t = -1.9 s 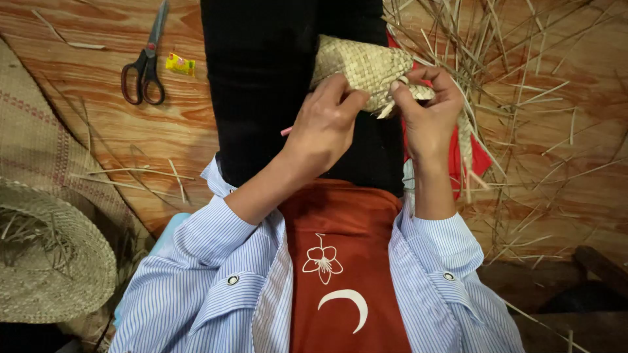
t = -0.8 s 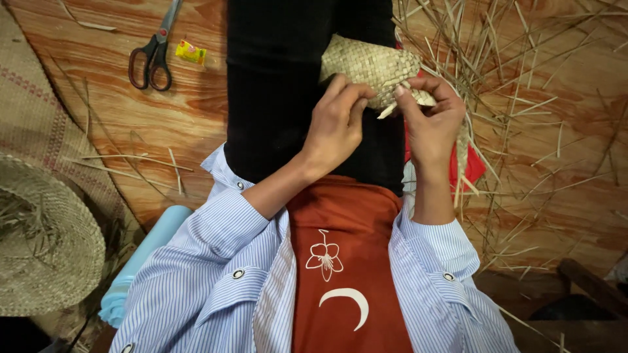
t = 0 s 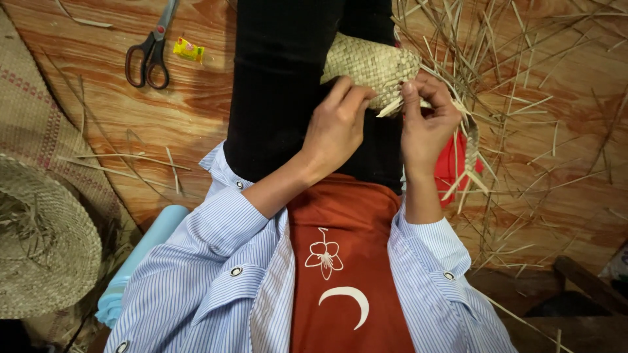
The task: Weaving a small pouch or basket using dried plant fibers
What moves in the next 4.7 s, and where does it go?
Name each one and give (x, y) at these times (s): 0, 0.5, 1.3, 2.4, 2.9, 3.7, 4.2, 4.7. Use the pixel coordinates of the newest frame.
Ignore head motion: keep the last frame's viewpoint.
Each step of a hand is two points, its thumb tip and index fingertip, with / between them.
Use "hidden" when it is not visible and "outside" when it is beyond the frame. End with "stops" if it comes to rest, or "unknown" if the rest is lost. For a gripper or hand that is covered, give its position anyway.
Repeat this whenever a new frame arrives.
small woven pouch with braided strap: (372, 67) (375, 67) (375, 68) (377, 70) (382, 73) (404, 44) (416, 47) (399, 58)
pink-handled weaving tool: hidden hidden hidden hidden (309, 122) (315, 70) (319, 42) hidden
left hand: (367, 102)/(375, 96) (365, 106)/(374, 100) (359, 113)/(374, 103) (374, 106)/(373, 107) (388, 110)/(390, 106) (398, 71)/(391, 66) (396, 49)/(399, 44) (430, 21)/outside
right hand: (408, 83)/(409, 83) (404, 84)/(409, 92) (400, 84)/(403, 88) (399, 87)/(403, 92) (400, 86)/(409, 89) (414, 36)/(427, 35) (410, 20)/(425, 12) (415, 25)/outside

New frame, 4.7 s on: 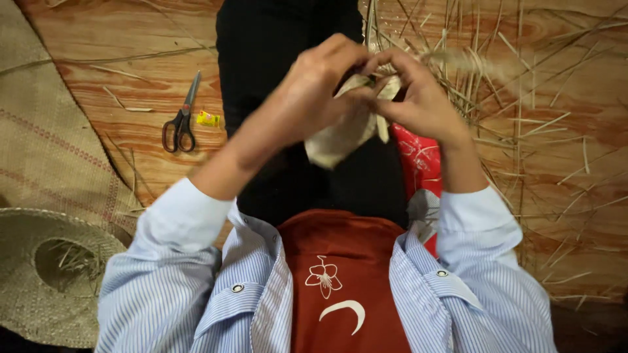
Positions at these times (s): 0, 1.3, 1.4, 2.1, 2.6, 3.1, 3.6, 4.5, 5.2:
small woven pouch with braided strap: (349, 126) outside outside outside outside outside outside outside (368, 31)
left hand: (369, 95)/(372, 69) (382, 47)/(390, 29) (382, 48)/(391, 31) (373, 31)/(380, 26) (379, 12)/(375, 7) (377, 10)/(374, 2) (372, 16)/(375, 11) (374, 28)/(378, 22) (377, 22)/(375, 34)
right hand: (360, 97)/(366, 74) (401, 28)/(409, 7) (402, 25)/(409, 9) (391, 14)/outside outside (391, 2)/outside (384, 12)/outside (382, 15)/(393, 15) (389, 34)/(391, 31)

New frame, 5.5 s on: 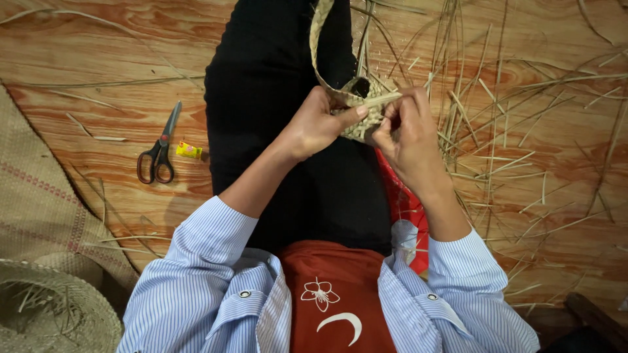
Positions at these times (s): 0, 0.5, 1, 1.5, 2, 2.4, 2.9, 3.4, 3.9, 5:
small woven pouch with braided strap: (367, 113) (368, 123) (364, 126) (366, 125) (367, 161) (357, 172) (355, 232) (339, 309) (338, 263) (347, 302)
left hand: (382, 108)/(370, 116) (378, 107)/(347, 130) (374, 110)/(342, 128) (379, 116)/(356, 127) (368, 127)/(355, 131) (369, 142)/(363, 135) (356, 198)/(364, 184) (390, 260)/(351, 255) (345, 294)/(330, 222) (343, 266)/(351, 252)
right hand: (387, 120)/(390, 117) (380, 122)/(383, 120) (379, 126)/(382, 123) (385, 124)/(386, 123) (370, 137)/(398, 80) (388, 144)/(399, 134) (407, 204)/(405, 189) (371, 314)/(390, 280) (359, 274)/(382, 266) (339, 279)/(346, 280)

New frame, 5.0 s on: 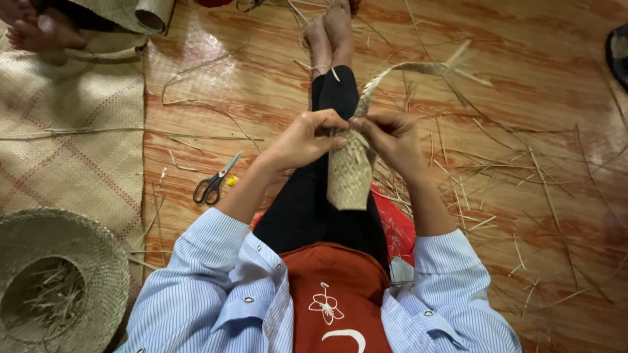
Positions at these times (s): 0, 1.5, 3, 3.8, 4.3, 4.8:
small woven pouch with braided strap: (350, 169) (321, 191) (314, 207) (301, 202) (301, 193) (302, 194)
left hand: (348, 143)/(352, 126) (326, 187)/(321, 193) (315, 197)/(317, 199) (308, 177)/(302, 174) (298, 180)/(294, 177) (298, 187)/(295, 185)
right hand: (346, 120)/(350, 121) (325, 189)/(327, 175) (320, 199)/(328, 182) (312, 188)/(313, 183) (307, 182)/(314, 175) (305, 197)/(305, 193)

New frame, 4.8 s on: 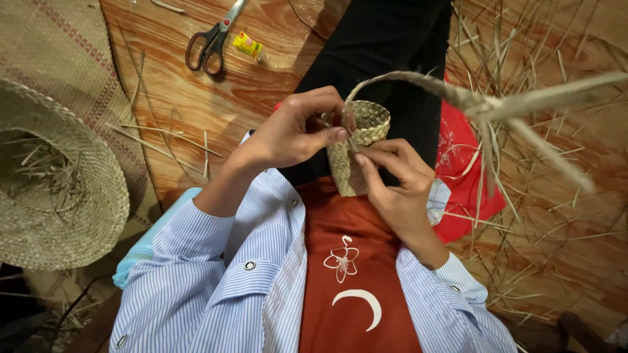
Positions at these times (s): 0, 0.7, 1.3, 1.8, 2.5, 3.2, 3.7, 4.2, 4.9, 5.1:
small woven pouch with braided strap: (355, 148) (357, 149) (358, 160) (357, 159) (364, 162) (362, 162) (362, 169) (363, 172) stops
pink-handled weaving tool: hidden hidden hidden hidden hidden hidden (268, 127) (274, 118) (281, 122) (279, 123)
left hand: (350, 134)/(346, 130) (351, 128)/(352, 124) (363, 150)/(359, 143) (357, 119)/(333, 89) (349, 141)/(345, 140) (327, 141)/(346, 122) (358, 139)/(356, 113) (362, 133)/(366, 115) (365, 136)/(371, 119) (369, 139)/(369, 119)
right hand: (359, 154)/(360, 149) (365, 151)/(365, 150) (372, 149)/(372, 149) (365, 156)/(368, 147) (365, 147)/(370, 128) (362, 145)/(364, 127) (363, 145)/(368, 131) (363, 147)/(371, 134) (366, 144)/(373, 138) (368, 144)/(377, 135)

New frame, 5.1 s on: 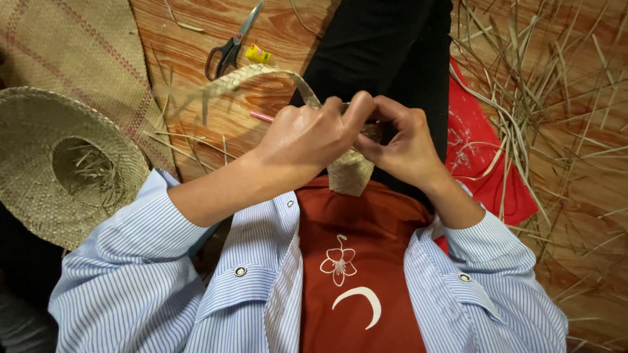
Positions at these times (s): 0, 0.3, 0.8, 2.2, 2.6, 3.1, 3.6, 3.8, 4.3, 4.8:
small woven pouch with braided strap: (351, 165) (351, 168) (352, 167) (351, 158) (350, 158) (348, 156) (349, 155) (347, 155) (336, 153) (334, 153)
pink-handled weaving tool: (264, 118) (269, 124) (276, 100) (275, 87) (275, 81) (274, 76) (271, 78) (279, 75) (268, 78) (262, 89)
left hand: (354, 131)/(350, 110) (354, 131)/(354, 117) (347, 123)/(368, 110) (339, 111)/(339, 116) (341, 103)/(338, 107) (331, 104)/(335, 108) (331, 107)/(333, 109) (343, 113)/(337, 113) (331, 105)/(330, 102) (324, 112)/(326, 115)
right hand: (352, 135)/(359, 126) (348, 134)/(354, 133) (357, 142)/(363, 133) (361, 128)/(356, 110) (347, 134)/(363, 114) (359, 132)/(367, 119) (360, 129)/(374, 114) (364, 127)/(375, 118) (350, 129)/(360, 120) (348, 126)/(364, 110)

